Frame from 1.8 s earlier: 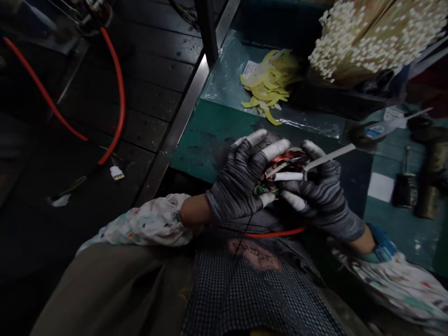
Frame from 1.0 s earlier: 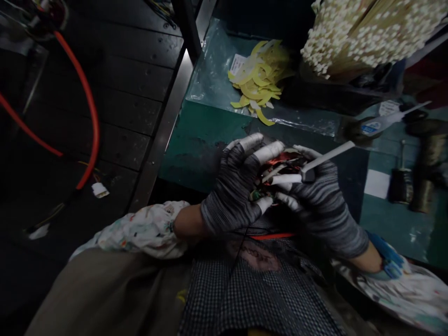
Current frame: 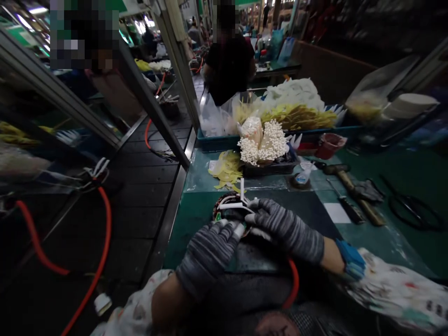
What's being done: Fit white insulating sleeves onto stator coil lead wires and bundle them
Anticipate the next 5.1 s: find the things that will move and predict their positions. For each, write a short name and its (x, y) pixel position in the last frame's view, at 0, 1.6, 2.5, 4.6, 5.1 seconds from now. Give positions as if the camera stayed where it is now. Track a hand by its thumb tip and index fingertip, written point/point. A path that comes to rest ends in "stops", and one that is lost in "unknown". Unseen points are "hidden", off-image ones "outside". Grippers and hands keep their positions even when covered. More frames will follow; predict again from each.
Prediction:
left hand: (232, 234)/(240, 226) (249, 237)/(242, 229) (249, 235)/(244, 232) (251, 238)/(243, 235) (225, 230)/(229, 229)
right hand: (250, 229)/(241, 221) (294, 256)/(273, 260) (239, 220)/(242, 224) unknown

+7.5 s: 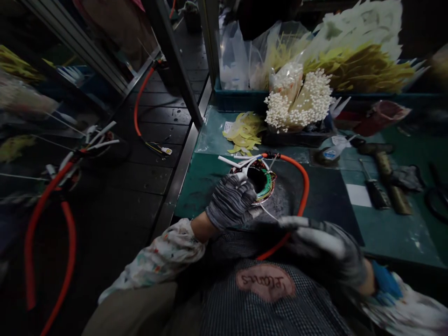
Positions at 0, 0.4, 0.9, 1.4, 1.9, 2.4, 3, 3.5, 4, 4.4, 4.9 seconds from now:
stator coil with white sleeves and orange cable: (255, 183) (252, 182) (251, 184) (253, 182) (252, 181) (253, 183) (262, 200) (264, 211) (275, 206) (286, 202) (291, 195)
small white glue bottle: (332, 152) (332, 152) (332, 152) (332, 152) (332, 152) (310, 184) (278, 230) (282, 230) (305, 226) (313, 220) (327, 207)
left hand: (262, 205)/(255, 194) (262, 205)/(255, 198) (264, 204)/(254, 198) (258, 205)/(255, 197) (251, 211)/(253, 198) (254, 175)/(249, 157) (253, 203)/(255, 182) (255, 222)/(266, 201) (273, 209)/(278, 189) (298, 194)/(299, 179) (311, 177)/(305, 168)

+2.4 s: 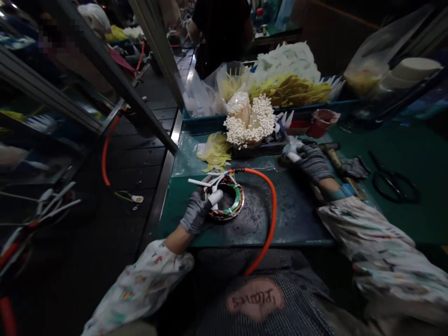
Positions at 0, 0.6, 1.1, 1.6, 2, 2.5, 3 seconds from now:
stator coil with white sleeves and orange cable: (225, 199) (232, 215) (233, 226) (244, 218) (256, 212) (262, 203) (263, 202)
small white glue bottle: (278, 190) (258, 240) (258, 240) (276, 232) (282, 225) (293, 210) (293, 209)
left hand: (223, 192)/(220, 175) (225, 219)/(223, 199) (226, 239)/(233, 216) (243, 222)/(246, 201) (264, 202)/(265, 188) (274, 184)/(270, 177) (275, 181)/(269, 174)

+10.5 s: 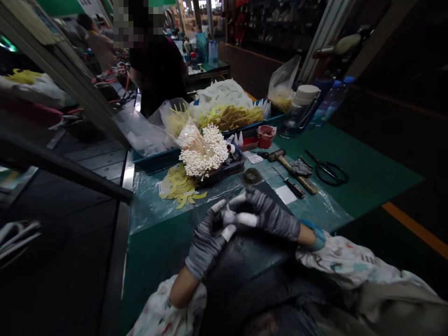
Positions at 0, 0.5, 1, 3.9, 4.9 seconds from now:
small white glue bottle: (230, 217) (228, 218) (231, 220) hidden (248, 197)
grey striped rag: (301, 168) (304, 167) (243, 196) (238, 208) (274, 174)
left hand: (234, 224)/(226, 203) (232, 224)/(227, 207) (236, 226)/(233, 208) unknown
right hand: (236, 212)/(230, 204) (296, 170)/(294, 166) (241, 187)/(238, 184) (239, 202)/(244, 199) (279, 166)/(282, 158)

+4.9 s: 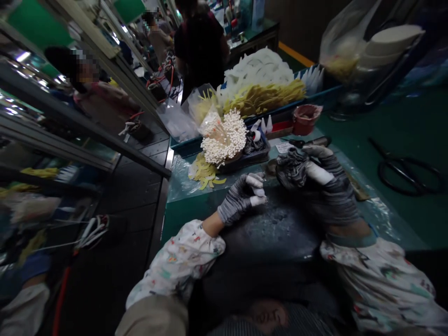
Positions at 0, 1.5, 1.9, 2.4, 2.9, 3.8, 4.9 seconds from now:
small white glue bottle: (258, 190) (273, 165) stops
grey striped rag: (293, 169) (315, 165) (266, 192) (264, 197) (267, 206) (308, 145) (287, 142)
left hand: (272, 203)/(258, 192) (266, 174)/(261, 163) (266, 185)/(256, 182) (260, 188)/(253, 187) (262, 196)/(261, 194) (244, 183)/(245, 176) (239, 185)/(246, 180)
right hand: (298, 161)/(304, 152) (318, 157)/(315, 150) (269, 191)/(267, 178) (271, 183)/(271, 181) (275, 186)/(269, 191) (327, 140)/(323, 141) (304, 147)/(305, 144)

